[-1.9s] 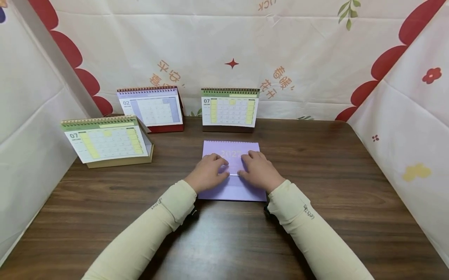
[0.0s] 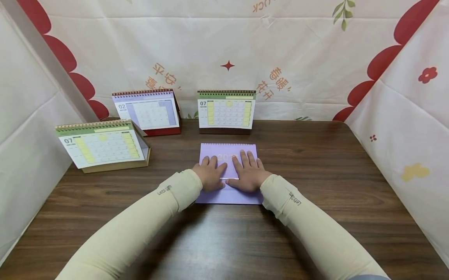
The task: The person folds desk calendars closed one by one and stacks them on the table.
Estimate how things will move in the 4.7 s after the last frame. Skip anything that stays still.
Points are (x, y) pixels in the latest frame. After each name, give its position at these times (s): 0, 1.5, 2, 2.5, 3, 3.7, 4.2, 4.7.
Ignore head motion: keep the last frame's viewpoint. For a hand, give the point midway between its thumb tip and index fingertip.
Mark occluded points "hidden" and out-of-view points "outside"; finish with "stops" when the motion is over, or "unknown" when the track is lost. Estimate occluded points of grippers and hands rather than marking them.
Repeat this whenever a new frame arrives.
purple 2027 desk calendar: (228, 172) (229, 172) (229, 172) (230, 172) (237, 164) (262, 167) (298, 177) (314, 182)
left hand: (233, 174) (225, 165) (207, 169) (208, 164) (214, 159) (237, 160) (270, 169) (290, 175)
right hand: (237, 168) (255, 153) (263, 163) (267, 163) (276, 152) (300, 148) (333, 159) (346, 164)

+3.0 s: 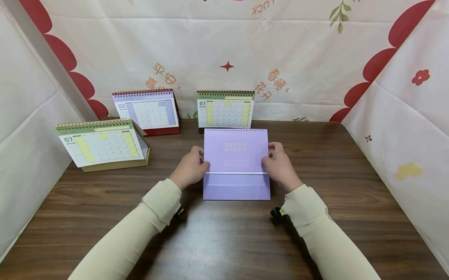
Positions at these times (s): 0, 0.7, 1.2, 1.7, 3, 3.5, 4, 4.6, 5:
purple 2027 desk calendar: (236, 163) (261, 165) (297, 175) (313, 180) (310, 186) (309, 185) (305, 183) stops
left hand: (213, 159) (236, 159) (268, 168) (289, 174) (290, 186) (253, 164) (214, 143) (208, 114) (202, 101)
right hand: (274, 151) (298, 148) (330, 158) (343, 164) (336, 170) (336, 169) (334, 157) (292, 109) (274, 102)

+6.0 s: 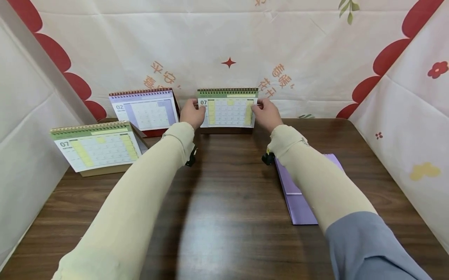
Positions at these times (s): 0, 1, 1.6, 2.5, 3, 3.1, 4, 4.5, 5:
brown 2027 desk calendar with green pages: (227, 110) (228, 112) (229, 114) (230, 118) stops
right hand: (262, 102) (260, 110) (260, 116) (260, 123) (259, 125) (259, 126) (256, 127) (255, 129) (253, 131)

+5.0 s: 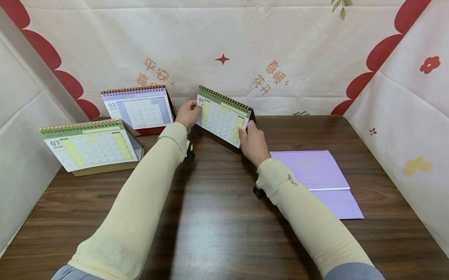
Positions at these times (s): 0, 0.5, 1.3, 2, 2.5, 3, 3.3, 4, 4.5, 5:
right hand: (248, 128) (248, 127) (246, 128) (245, 128) (246, 128) (245, 129) (251, 130) (254, 123) (256, 111) (246, 111)

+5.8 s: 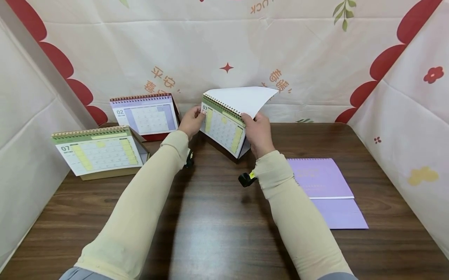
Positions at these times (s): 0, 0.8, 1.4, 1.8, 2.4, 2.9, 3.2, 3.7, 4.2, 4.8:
left hand: (213, 110) (212, 110) (212, 110) (211, 107) (245, 58) (227, 65) (219, 89) (217, 100) (216, 101) (216, 104)
right hand: (249, 112) (249, 114) (251, 120) (251, 119) (250, 119) (249, 115) (250, 117) (251, 116) (248, 119) (247, 121)

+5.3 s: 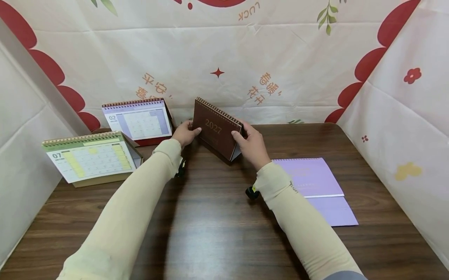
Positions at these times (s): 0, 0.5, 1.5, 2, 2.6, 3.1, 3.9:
brown 2027 desk calendar with green pages: (217, 130) (217, 130) (218, 133) (214, 130) (219, 140) (225, 147) (223, 148)
left hand: (205, 124) (203, 128) (201, 132) (195, 142) (197, 153) (202, 159) (200, 161)
right hand: (240, 125) (239, 130) (246, 145) (246, 134) (252, 142) (259, 151) (259, 148)

